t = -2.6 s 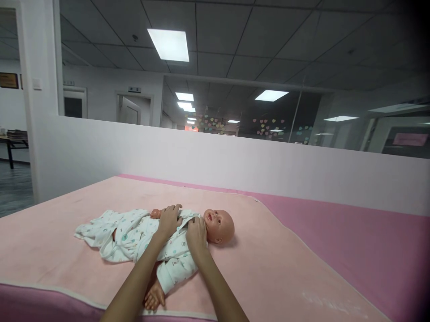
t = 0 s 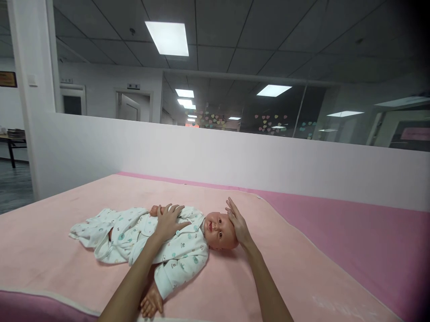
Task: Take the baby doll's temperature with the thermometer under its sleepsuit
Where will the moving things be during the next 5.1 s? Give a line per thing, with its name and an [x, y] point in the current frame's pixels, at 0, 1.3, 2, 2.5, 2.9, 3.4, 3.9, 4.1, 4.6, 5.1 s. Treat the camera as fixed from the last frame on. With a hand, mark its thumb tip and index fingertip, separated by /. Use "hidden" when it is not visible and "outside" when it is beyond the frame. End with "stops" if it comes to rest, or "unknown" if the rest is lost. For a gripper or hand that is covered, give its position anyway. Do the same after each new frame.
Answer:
thermometer with blue cap: hidden hidden hidden hidden hidden [194, 218] [208, 210] [203, 213] [211, 215] [234, 272]
right hand: [228, 210]/[225, 202] [226, 211]/[222, 207] [228, 210]/[221, 209] [235, 208]/[227, 212] [194, 223]/[196, 228] [194, 218]/[194, 222] [229, 206]/[224, 205] [223, 208]/[216, 209] [232, 214]/[229, 212] [242, 282]/[247, 294]

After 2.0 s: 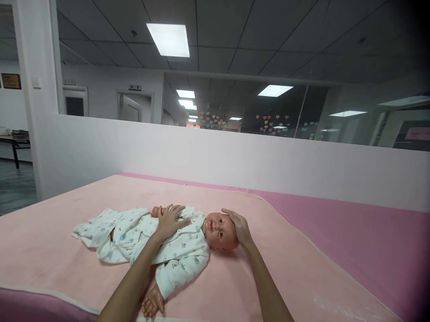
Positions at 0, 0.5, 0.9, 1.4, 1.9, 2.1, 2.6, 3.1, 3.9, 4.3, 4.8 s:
thermometer with blue cap: hidden hidden hidden [195, 219] [209, 211] [204, 215] [211, 216] [235, 273] stops
left hand: [190, 220]/[187, 209] [191, 226]/[189, 227] [187, 212]/[187, 218] [188, 215]/[187, 221] [192, 224]/[193, 215] [191, 220]/[195, 212] [191, 214]/[193, 207] [195, 227]/[195, 226] [192, 215]/[195, 213] [195, 222]/[199, 222] [193, 220]/[198, 220]
right hand: [229, 211]/[222, 210] [236, 209]/[228, 213] [195, 224]/[197, 229] [195, 219]/[195, 223] [230, 207]/[225, 206] [224, 209]/[217, 210] [233, 215]/[230, 213] [244, 284]/[248, 296] [199, 226]/[195, 224] [200, 225]/[196, 226] [199, 224]/[195, 222]

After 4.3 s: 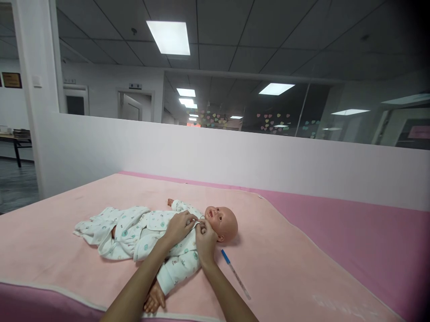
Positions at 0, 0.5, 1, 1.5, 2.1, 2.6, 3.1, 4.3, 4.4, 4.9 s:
left hand: [195, 220]/[199, 220] [194, 219]/[198, 218] [196, 220]/[199, 217] [193, 219]/[199, 218] [191, 220]/[195, 220] [185, 210]/[187, 207] [180, 228]/[184, 222] [178, 226]/[183, 227] [178, 225]/[181, 228] [180, 221]/[182, 223]
right hand: [200, 223]/[196, 224] [199, 222]/[196, 220] [199, 223]/[195, 220] [199, 222]/[194, 221] [201, 222]/[196, 222] [199, 223]/[195, 222] [192, 224]/[186, 215] [187, 223]/[186, 225] stops

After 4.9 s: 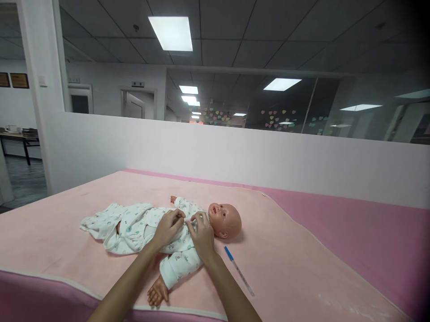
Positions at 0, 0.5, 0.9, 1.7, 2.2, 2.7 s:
left hand: [183, 217]/[185, 220] [163, 215]/[167, 220] [165, 227]/[171, 222] stops
right hand: [189, 219]/[190, 221] [192, 223]/[187, 223] [170, 227]/[172, 224] [176, 219]/[176, 221] stops

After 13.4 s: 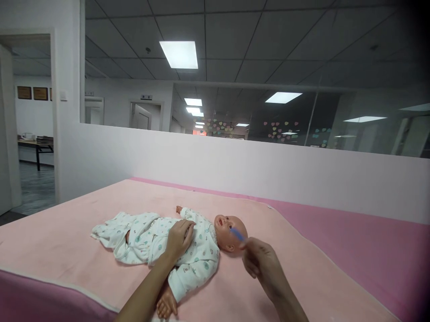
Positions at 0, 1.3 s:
thermometer with blue cap: [245, 242] [246, 279]
left hand: [192, 226]/[195, 227] [194, 207]/[197, 208]
right hand: [246, 237]/[237, 250] [229, 219]/[226, 221]

